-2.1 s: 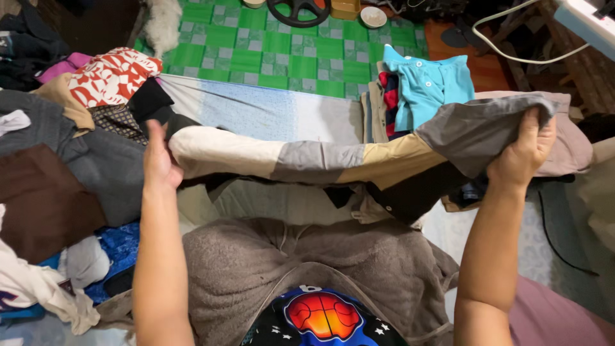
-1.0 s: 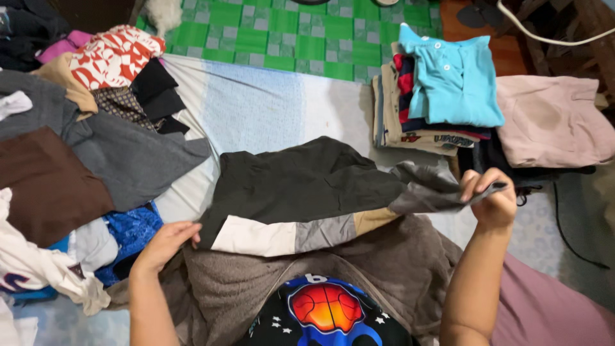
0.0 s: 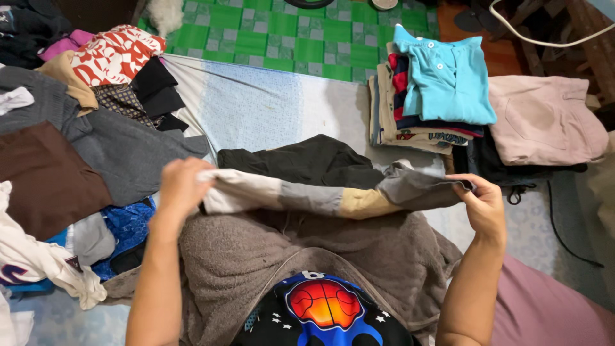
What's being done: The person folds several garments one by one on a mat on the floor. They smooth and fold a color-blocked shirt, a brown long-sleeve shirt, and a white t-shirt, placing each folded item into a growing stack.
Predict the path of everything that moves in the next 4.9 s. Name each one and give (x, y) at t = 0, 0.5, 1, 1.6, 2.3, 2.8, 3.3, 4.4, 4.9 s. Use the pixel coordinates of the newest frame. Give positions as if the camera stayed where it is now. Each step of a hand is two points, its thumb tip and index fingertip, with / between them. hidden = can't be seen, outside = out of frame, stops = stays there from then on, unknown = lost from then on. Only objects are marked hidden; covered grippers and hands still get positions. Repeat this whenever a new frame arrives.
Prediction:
color-blocked shirt (black, gray, tan, white): (322, 187) (303, 167) (303, 166) (302, 167) (307, 148) (311, 122) (297, 137) (284, 152) (276, 144)
left hand: (213, 180)/(212, 169) (151, 165)/(145, 159) (213, 178)/(212, 167) (333, 197)/(322, 172) (152, 78)/(167, 78) (208, 108)/(190, 73) (264, 101)/(246, 68) (299, 229)/(299, 209) (269, 177)/(267, 172)
right hand: (452, 184)/(448, 178) (433, 133)/(433, 129) (385, 121)/(378, 113) (323, 187)/(312, 159) (477, 100)/(447, 98) (499, 153)/(515, 128) (356, 105)/(359, 76) (335, 207)/(329, 190) (338, 169)/(345, 162)

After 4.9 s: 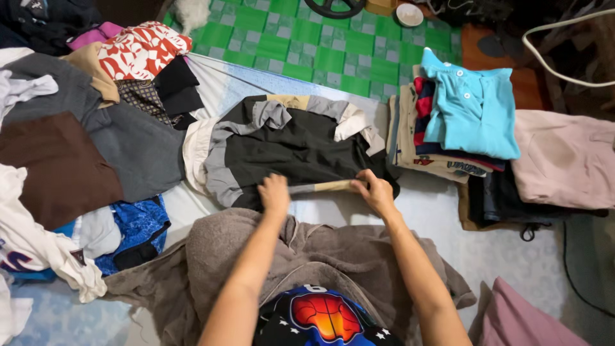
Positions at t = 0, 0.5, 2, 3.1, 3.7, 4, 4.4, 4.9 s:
color-blocked shirt (black, gray, tan, white): (293, 152) (296, 152) (294, 172) (309, 181) (291, 227) (313, 197) (322, 251) (318, 257)
left hand: (283, 184)/(281, 178) (187, 165)/(187, 156) (201, 161)/(198, 167) (183, 122)/(183, 115) (151, 234)/(154, 215) (163, 159)/(164, 138) (186, 270)/(195, 260) (179, 283)/(184, 271)
right hand: (353, 182)/(360, 176) (419, 185)/(418, 179) (400, 178)/(397, 182) (447, 161)/(442, 156) (420, 205)/(419, 194) (470, 179)/(473, 168) (463, 269)/(464, 257) (443, 300)/(449, 287)

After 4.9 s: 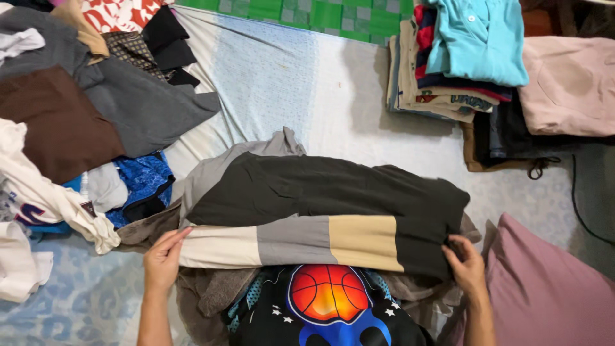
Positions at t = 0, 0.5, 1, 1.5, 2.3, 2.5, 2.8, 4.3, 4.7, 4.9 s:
left hand: (183, 240)/(187, 228) (208, 207)/(204, 200) (250, 185)/(238, 165) (228, 177)/(230, 163) (215, 223)/(218, 224) (215, 200)/(217, 202) (251, 145)/(248, 139) (286, 153)/(260, 149) (279, 152)/(267, 147) (274, 129)/(274, 134)
right hand: (443, 247)/(449, 235) (447, 210)/(460, 188) (290, 203)/(283, 178) (295, 193)/(290, 182) (291, 248)/(275, 242) (298, 242)/(288, 236) (346, 174)/(339, 164) (395, 159)/(397, 158) (390, 176)/(394, 169) (396, 165)/(400, 155)

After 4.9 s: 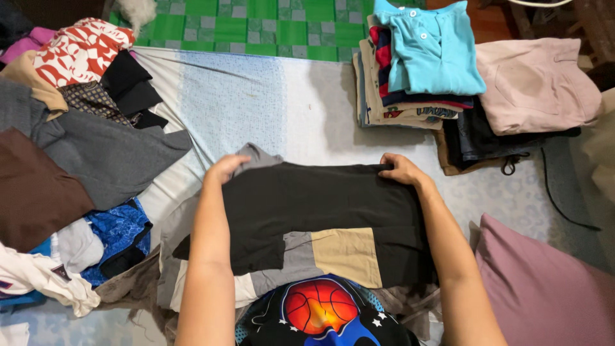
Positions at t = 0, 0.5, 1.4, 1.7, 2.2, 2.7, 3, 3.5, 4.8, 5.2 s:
color-blocked shirt (black, gray, tan, white): (309, 221) (309, 235) (315, 245) (312, 251) (303, 249) (305, 251) (306, 249) (306, 244) stops
left hand: (252, 155)/(253, 159) (204, 188)/(199, 174) (228, 276)/(225, 254) (228, 282)/(223, 269) (224, 278)/(219, 268) (198, 269)/(205, 244) (204, 264)/(201, 247) (227, 238)/(211, 221) (283, 216)/(261, 197) (266, 227)/(251, 211)
right hand: (379, 176)/(381, 166) (440, 201)/(438, 187) (410, 233)/(411, 218) (274, 274)/(260, 232) (265, 264)/(258, 235) (267, 228)/(263, 217) (290, 218)/(289, 205) (447, 205)/(454, 197) (439, 225)/(442, 215) (437, 226)/(444, 219)

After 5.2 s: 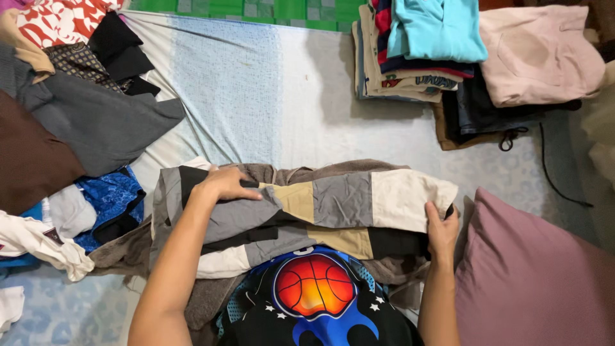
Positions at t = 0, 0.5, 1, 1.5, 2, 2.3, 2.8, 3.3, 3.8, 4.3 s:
color-blocked shirt (black, gray, tan, white): (303, 216) (297, 218) (291, 210) (272, 159) (277, 137) (276, 134) (273, 132) (275, 135) (271, 135) (258, 134)
left hand: (259, 200)/(245, 185) (234, 220)/(234, 192) (198, 212)/(206, 195) (176, 162)/(191, 153) (217, 114)/(222, 108) (204, 116)/(195, 105) (238, 116)/(214, 100) (233, 118)/(203, 108) (325, 160)/(300, 129) (325, 171)/(311, 139)
right hand: (429, 204)/(436, 198) (408, 222)/(411, 216) (406, 196)/(405, 191) (392, 120)/(391, 110) (356, 129)/(359, 120) (358, 128)/(364, 128) (362, 129)/(386, 131) (364, 128)/(381, 130) (369, 122)/(378, 124) (334, 110)/(340, 106)

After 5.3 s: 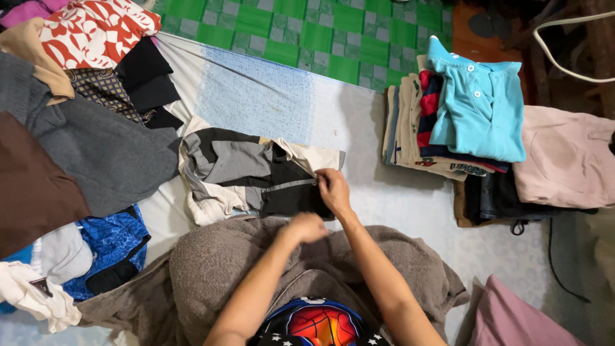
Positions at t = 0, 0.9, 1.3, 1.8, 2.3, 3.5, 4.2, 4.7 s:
color-blocked shirt (black, gray, tan, white): (261, 175) (262, 177) (262, 178) (263, 180) (262, 181) (273, 181) (317, 182) (304, 180)
left hand: (326, 233)/(319, 231) (282, 160)/(277, 159) (269, 171)/(264, 171) (281, 203)/(275, 188) (282, 187)/(275, 183) (312, 198)/(293, 177) (336, 200)/(342, 189) (323, 213)/(324, 204)
right hand: (320, 177)/(317, 172) (303, 202)/(301, 184) (302, 204)/(301, 187) (301, 200)/(303, 187) (303, 197)/(309, 185) (344, 176)/(352, 176) (365, 170)/(367, 161) (287, 177)/(284, 163)

